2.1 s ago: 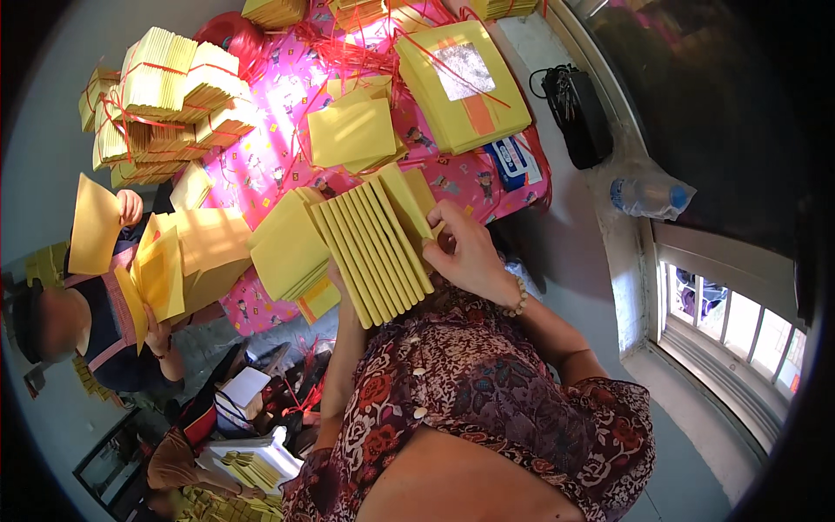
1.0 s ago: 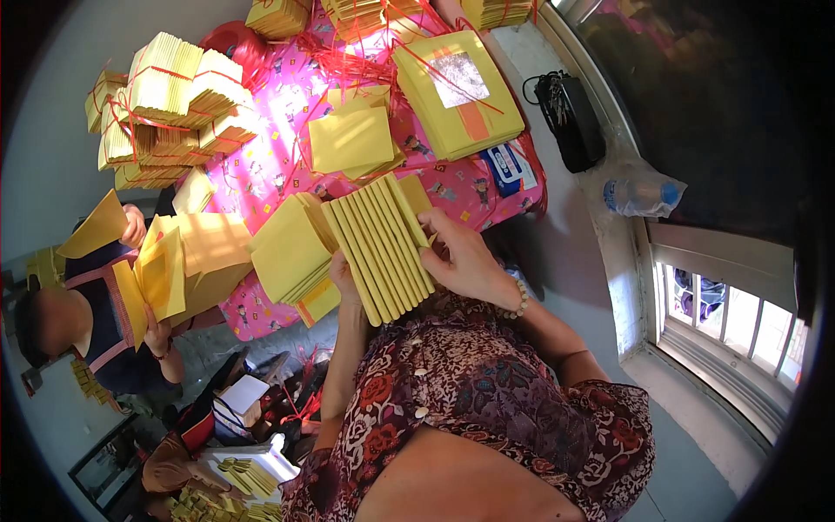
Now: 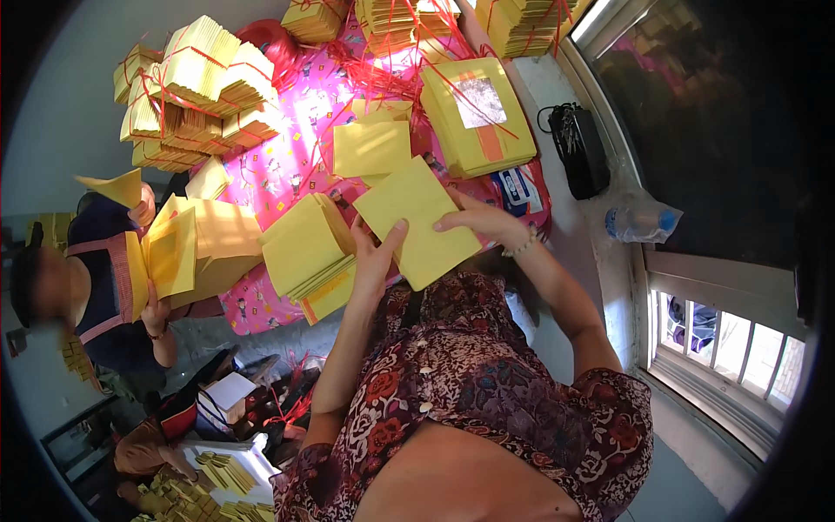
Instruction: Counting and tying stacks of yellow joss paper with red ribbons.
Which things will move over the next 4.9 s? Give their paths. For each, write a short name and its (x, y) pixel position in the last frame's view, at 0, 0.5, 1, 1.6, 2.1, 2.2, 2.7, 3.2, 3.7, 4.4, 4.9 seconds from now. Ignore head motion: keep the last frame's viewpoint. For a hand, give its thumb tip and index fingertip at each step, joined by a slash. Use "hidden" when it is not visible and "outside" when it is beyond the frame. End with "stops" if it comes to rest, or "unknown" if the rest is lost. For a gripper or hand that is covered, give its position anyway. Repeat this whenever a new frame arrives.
stack of folded yellow joss paper: (416, 223) (447, 256) (426, 229) (419, 221) (404, 231) (396, 233) (401, 232) (435, 257) (412, 243) stops
left hand: (397, 222)/(367, 204) (439, 265)/(422, 182) (412, 239)/(419, 218) (366, 231)/(407, 210) (349, 232)/(400, 205) (349, 230)/(398, 204) (373, 226)/(397, 213) (430, 266)/(413, 247) (405, 249)/(399, 243) (399, 249)/(403, 246) (403, 245)/(411, 243)
right hand: (435, 222)/(429, 194) (449, 257)/(425, 236) (451, 170)/(454, 128) (439, 231)/(476, 165) (426, 241)/(468, 168) (423, 248)/(469, 171) (427, 249)/(463, 175) (447, 254)/(455, 224) (418, 236)/(432, 216) (418, 248)/(438, 221) (428, 240)/(428, 223)

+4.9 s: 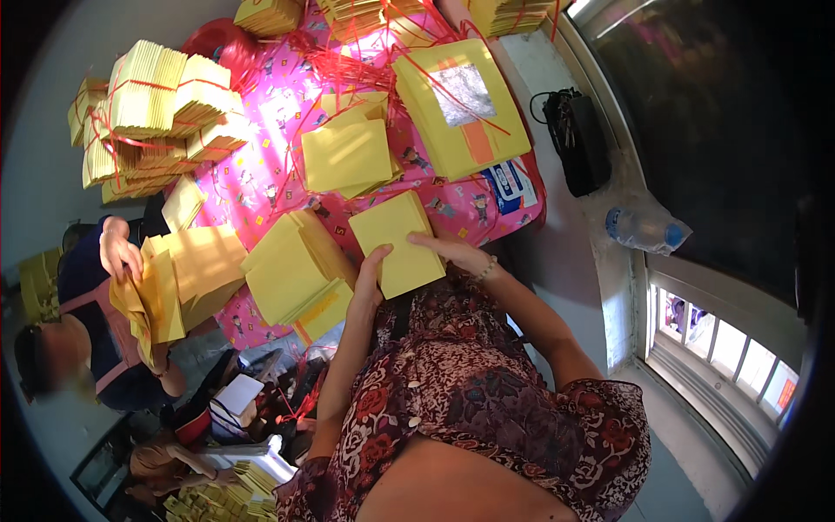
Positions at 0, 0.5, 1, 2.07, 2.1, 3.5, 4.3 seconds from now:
red ribbon: hidden (435, 185) (385, 233) (390, 241) (391, 241) (399, 247) (408, 249)
left hand: (387, 246)/(395, 240) (394, 242)/(353, 227) (391, 248)/(361, 241) (366, 249)/(369, 251) (365, 249)/(368, 251) (361, 249)/(372, 243) (365, 252)/(374, 253)
right hand: (411, 241)/(411, 218) (444, 175)/(440, 178) (407, 223)/(401, 227) (429, 217)/(418, 221) (433, 216)/(422, 220) (430, 214)/(431, 216) (426, 211)/(431, 218)

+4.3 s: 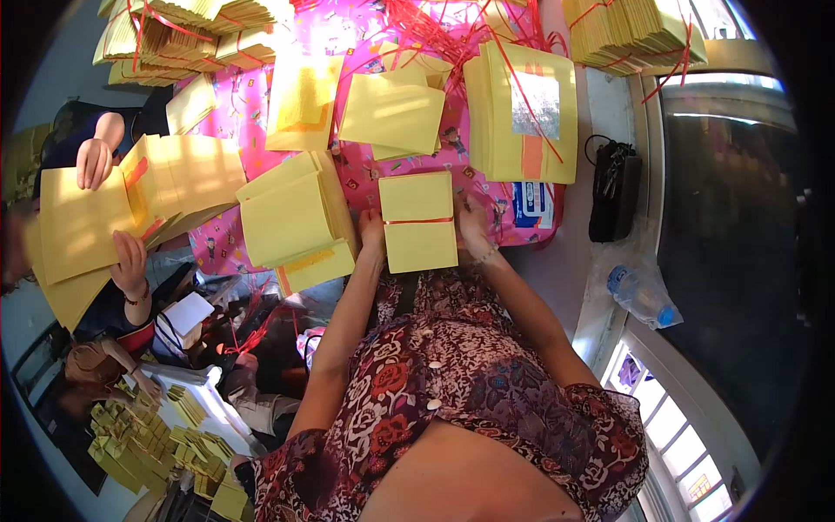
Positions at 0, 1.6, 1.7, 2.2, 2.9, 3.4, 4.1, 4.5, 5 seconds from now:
stack of folded yellow joss paper: (419, 222) (438, 225) (438, 226) (436, 226) (459, 217) (430, 206) stops
red ribbon: (419, 221) (441, 224) (441, 224) (435, 224) (410, 173) (414, 178) (424, 187) (419, 182) (424, 190)
left hand: (374, 208)/(381, 212) (391, 217)/(396, 216) (390, 217)/(395, 216) (388, 218)/(399, 211) (408, 182)/(416, 184) (408, 200)/(411, 192) (419, 209)/(422, 201) (425, 202)/(427, 194) (420, 196)/(422, 189)
right hand: (454, 193)/(453, 200) (466, 202)/(455, 197) (466, 202)/(455, 197) (456, 202)/(450, 199) (500, 170)/(491, 173) (471, 174)/(461, 176) (384, 222)/(386, 213) (434, 195)/(438, 189) (441, 174)/(436, 178)

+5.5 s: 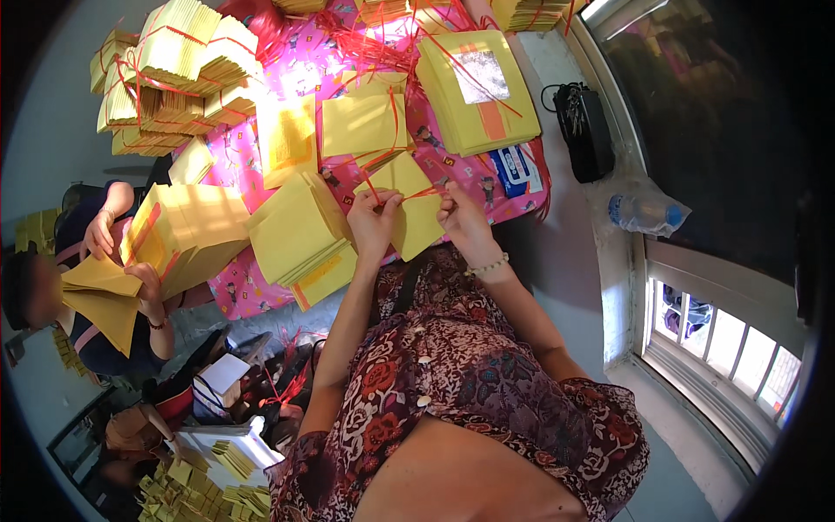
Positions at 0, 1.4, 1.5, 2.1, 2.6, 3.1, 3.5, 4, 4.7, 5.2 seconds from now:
stack of folded yellow joss paper: (403, 206) (403, 206) (403, 206) (424, 205) (424, 219) (429, 221) (432, 228) (437, 230) (427, 204) (428, 213)
red ribbon: (412, 196) (405, 196) (406, 197) (421, 195) (421, 214) (425, 220) (432, 227) (439, 232) (430, 201) (426, 196)
left hand: (396, 198)/(392, 193) (375, 174)/(377, 175) (372, 168)/(367, 166) (371, 176)/(366, 188) (364, 199)/(378, 201) (375, 213)/(383, 213) (381, 215)/(390, 221) (376, 206)/(385, 208) (359, 196)/(370, 195) (388, 201)/(394, 199)
right hand: (452, 183)/(451, 187) (429, 236)/(430, 238) (428, 235)/(429, 235) (448, 225)/(444, 225) (463, 214)/(461, 215) (475, 212)/(472, 213) (472, 213)/(475, 210) (488, 208)/(484, 208) (485, 203)/(482, 202) (482, 206)/(478, 203)

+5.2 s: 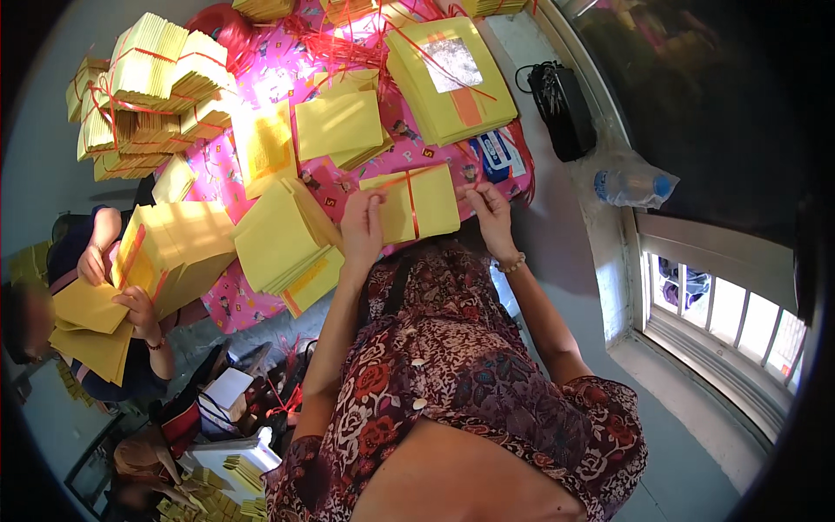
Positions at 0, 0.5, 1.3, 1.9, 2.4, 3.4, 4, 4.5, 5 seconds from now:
red ribbon: (410, 189) (428, 190) (433, 196) (441, 200) (439, 198) (430, 203) (436, 205) stops
left hand: (371, 197)/(378, 195) (420, 199)/(417, 195) (437, 194)/(435, 204) (434, 202)/(442, 192) (431, 203)/(438, 189) (429, 198)/(431, 194) (426, 190)/(431, 186) (442, 200)/(437, 188) (432, 197)/(433, 195)
right hand: (469, 194)/(464, 191) (449, 199)/(451, 194) (456, 206)/(458, 201) (449, 206)/(450, 197) (444, 197)/(442, 193) (455, 201)/(465, 204) (458, 200)/(469, 200) (450, 202)/(461, 198) (454, 211)/(458, 207)

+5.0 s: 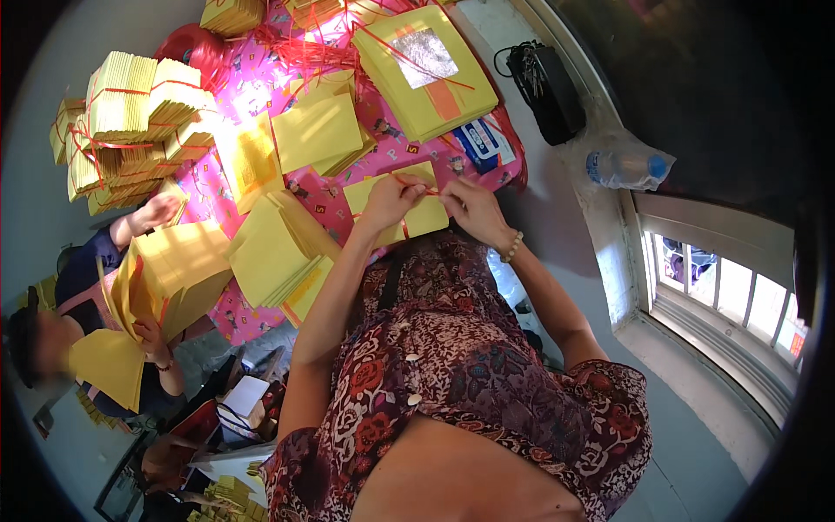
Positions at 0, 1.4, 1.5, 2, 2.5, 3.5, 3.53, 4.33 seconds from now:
red ribbon: (428, 192) (425, 194) (425, 194) (419, 201) (408, 204) (399, 206) stops
left hand: (421, 188)/(422, 187) (419, 200)/(416, 195) (414, 204)/(411, 199) (406, 210)/(402, 205) (358, 204)/(356, 198) (378, 204)/(345, 200) (378, 204)/(345, 200) (356, 188)/(341, 188)
right hand: (444, 201)/(448, 196) (443, 191)/(446, 183) (447, 191)/(450, 182) (447, 193)/(451, 186) (444, 174)/(429, 178) (413, 189)/(426, 160) (413, 189)/(427, 159) (413, 157)/(417, 153)

